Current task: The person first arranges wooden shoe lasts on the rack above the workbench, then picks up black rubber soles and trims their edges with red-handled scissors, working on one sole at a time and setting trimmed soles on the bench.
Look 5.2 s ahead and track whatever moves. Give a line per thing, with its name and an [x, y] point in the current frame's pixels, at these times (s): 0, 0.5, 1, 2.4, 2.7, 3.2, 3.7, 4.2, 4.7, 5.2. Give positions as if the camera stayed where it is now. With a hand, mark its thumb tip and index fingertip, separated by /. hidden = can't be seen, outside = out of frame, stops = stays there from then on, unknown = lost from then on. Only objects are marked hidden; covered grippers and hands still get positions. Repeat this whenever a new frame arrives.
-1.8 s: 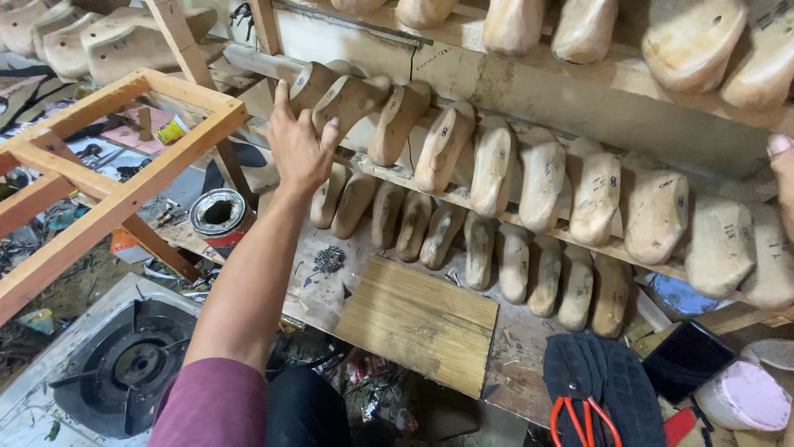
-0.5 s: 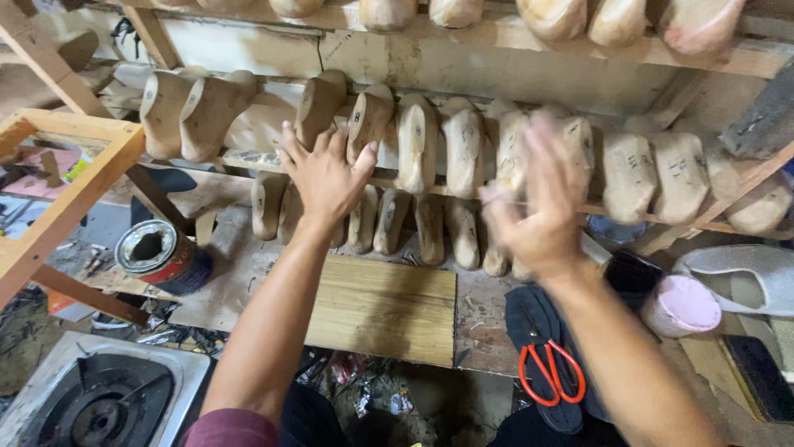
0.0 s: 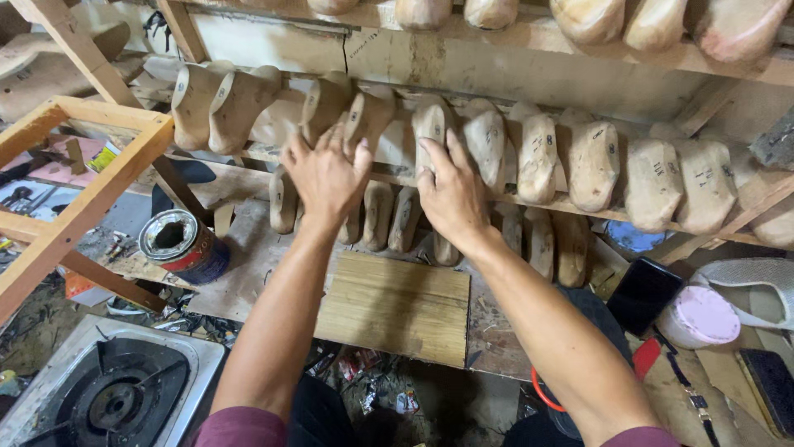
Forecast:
wooden shoe last: [324, 106] [277, 104] [266, 113] [266, 122] stops
wooden shoe last: [367, 119] [322, 112] [315, 122] [317, 130] stops
wooden shoe last: [432, 132] [370, 119] [366, 144] stops
wooden shoe last: [536, 153] [536, 153] [531, 150] [462, 159] stops
wooden shoe last: [593, 161] [593, 161] [595, 166] [568, 171] [508, 167] stops
wooden shoe last: [653, 181] [653, 181] [653, 181] [628, 173] [566, 159] [571, 175] stops
wooden shoe last: [706, 184] [706, 184] [706, 184] [706, 184] [706, 184] [706, 184] [670, 184] [619, 172] stops
wooden shoe last: [773, 214] [773, 214] [773, 214] [773, 214] [773, 214] [773, 214] [773, 214] [785, 224] outside [789, 322]
left hand: [377, 114]/[345, 89] [336, 96]/[300, 78] [327, 108]/[290, 89] [333, 124]/[293, 95] [341, 122]/[297, 92] [336, 130]/[295, 99] [339, 132]/[299, 100] [343, 133]/[300, 104] [346, 141]/[302, 110] [347, 143]/[310, 114]
right hand: [410, 154]/[411, 111] [320, 138]/[321, 88] [488, 154]/[532, 106] [629, 160]/[661, 123] [541, 151]/[580, 105] [633, 187]/[681, 142] [702, 190]/[732, 149] outside outside outside

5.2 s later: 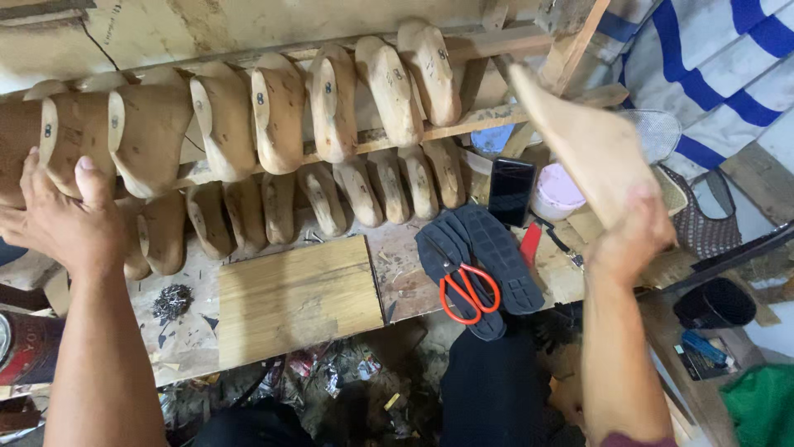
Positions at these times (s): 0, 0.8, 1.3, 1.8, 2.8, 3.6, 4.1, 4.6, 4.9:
wooden shoe last: [593, 151] [476, 61] stops
black smartphone: [510, 191] [472, 178] [492, 179] [514, 181] [596, 206] [607, 209] stops
left hand: [89, 132]/[23, 113] [74, 131]/[5, 103] [79, 125]/[13, 105] unknown
right hand: [645, 174]/[639, 152] [483, 129]/[506, 102] [497, 134]/[528, 115] [543, 130]/[541, 131] [560, 151]/[571, 155] [371, 257]/[371, 237] [270, 254]/[282, 219] [273, 255]/[284, 222] [288, 259]/[294, 233]

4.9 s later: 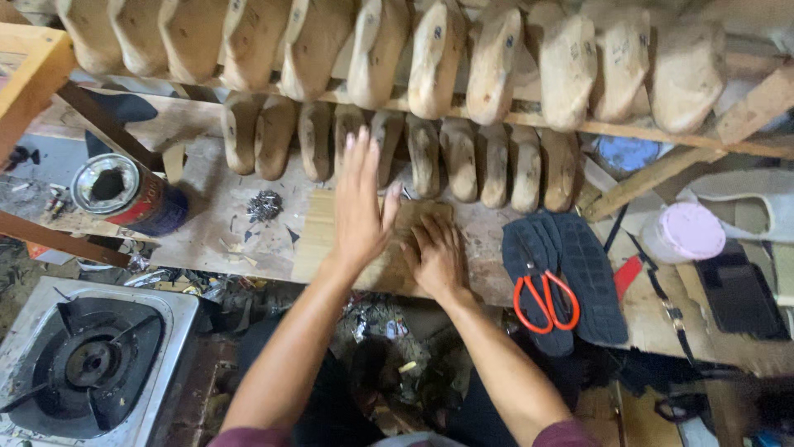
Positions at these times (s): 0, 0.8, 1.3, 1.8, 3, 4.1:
red-handled scissors: [540, 291] [538, 298] [544, 291] [521, 314] [475, 356] [444, 366]
black rubber sole: hidden [535, 285] [535, 285] [535, 285] [393, 293] [394, 306]
left hand: [405, 171]/[377, 112] [414, 272]/[404, 239] [412, 271]/[401, 238] [407, 274]/[397, 246] [398, 303]/[402, 285] [394, 317]/[391, 294]
right hand: [390, 229]/[402, 205] [527, 306]/[552, 287] [538, 299]/[559, 287] [528, 329]/[543, 309] [462, 381]/[463, 365] [428, 386]/[453, 360]

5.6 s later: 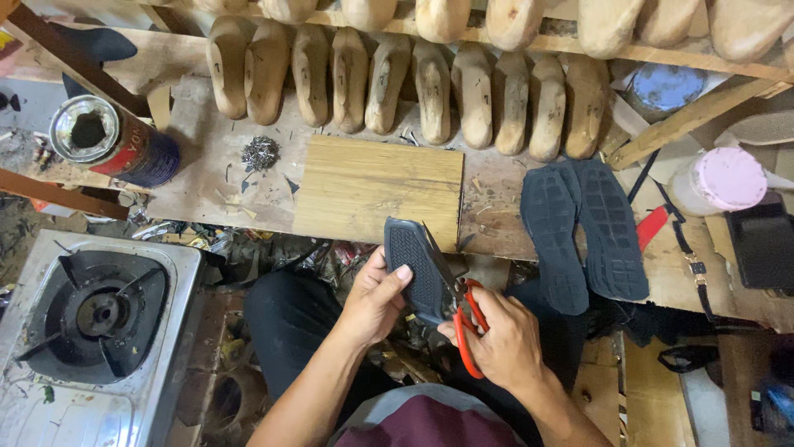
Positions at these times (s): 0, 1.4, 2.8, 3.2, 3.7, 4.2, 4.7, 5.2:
red-handled scissors: [460, 304] [474, 306] [488, 314] [473, 271] [480, 271] [467, 303] [464, 307] [471, 318]
black rubber sole: [417, 268] [406, 276] [406, 290] [443, 304] [401, 256] [355, 232] [351, 239] [340, 233]
left hand: [406, 268]/[410, 250] [398, 275]/[407, 259] [399, 290]/[412, 278] [433, 303]/[440, 276] [391, 272]/[403, 248] [365, 248]/[364, 227] [366, 254]/[366, 239] [362, 256]/[364, 233]
right hand: [442, 326]/[466, 291] [456, 343]/[481, 303] [483, 347]/[501, 317] [462, 303]/[471, 285] [452, 297]/[465, 279] [450, 334]/[471, 299] [447, 338]/[467, 300] [456, 345]/[478, 314]

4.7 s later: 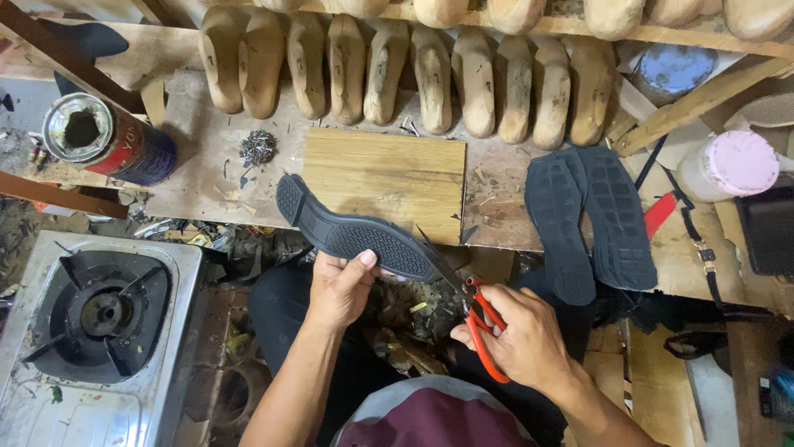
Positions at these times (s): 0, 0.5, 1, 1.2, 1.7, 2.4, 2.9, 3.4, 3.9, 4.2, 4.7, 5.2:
red-handled scissors: [470, 304] [478, 315] [471, 311] [478, 314] [474, 310] [475, 317] [471, 316] [461, 326] [464, 315] [460, 314] [472, 316] [460, 303]
black rubber sole: [354, 236] [341, 230] [367, 243] [366, 242] [374, 238] [377, 236] [397, 264] [396, 265] [410, 279] [413, 286] [422, 274] [412, 266]
left hand: [369, 253]/[369, 237] [365, 255]/[366, 231] [386, 269]/[392, 250] [372, 268]/[380, 239] [379, 255]/[372, 223] [374, 254]/[381, 234] [394, 260]/[398, 245] [396, 256]/[398, 237] [411, 268]/[416, 249] [416, 273]/[421, 255] [411, 264]/[412, 237] [384, 247]/[389, 227]
right hand: [454, 336]/[473, 298] [462, 343]/[484, 311] [455, 340]/[475, 305] [464, 344]/[484, 315] [461, 341]/[479, 305] [463, 344]/[484, 316] [457, 342]/[479, 318] [454, 342]/[459, 330] [452, 333]/[463, 320] [448, 321]/[455, 312] [455, 342]/[450, 321] [447, 331]/[463, 310]

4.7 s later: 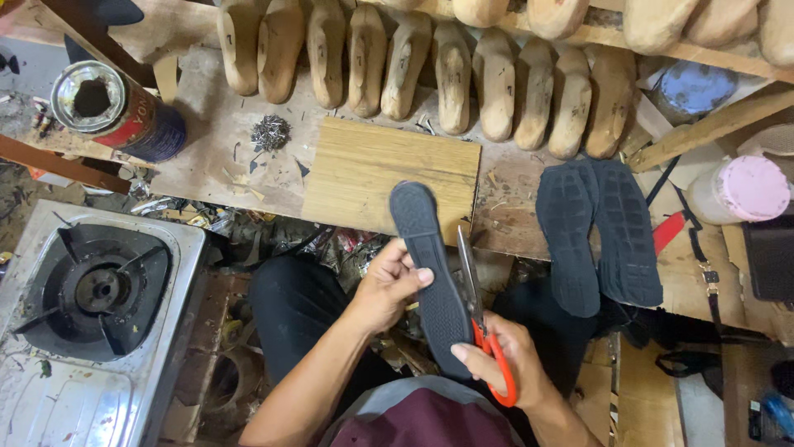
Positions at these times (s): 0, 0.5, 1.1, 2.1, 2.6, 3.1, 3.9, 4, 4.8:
red-handled scissors: [480, 325] [468, 312] [476, 303] [501, 319] [495, 322] [511, 324] [474, 286] [475, 285] [556, 269]
black rubber sole: [433, 279] [424, 270] [422, 280] [415, 270] [416, 279] [419, 285] [403, 304] [405, 304] [379, 179]
left hand: [423, 268]/[425, 241] [396, 249]/[402, 229] [409, 270]/[418, 250] [390, 269]/[409, 248] [394, 281]/[413, 250] [397, 279]/[410, 256] [381, 245]/[434, 259] [389, 248]/[430, 250] [378, 233]/[358, 204]
right hand: [461, 351]/[458, 328] [454, 339]/[472, 318] [456, 329]/[484, 299] [485, 356]/[507, 310] [480, 357]/[500, 312] [504, 353]/[524, 327] [466, 309]/[491, 284] [465, 309]/[490, 288] [551, 289]/[573, 267]

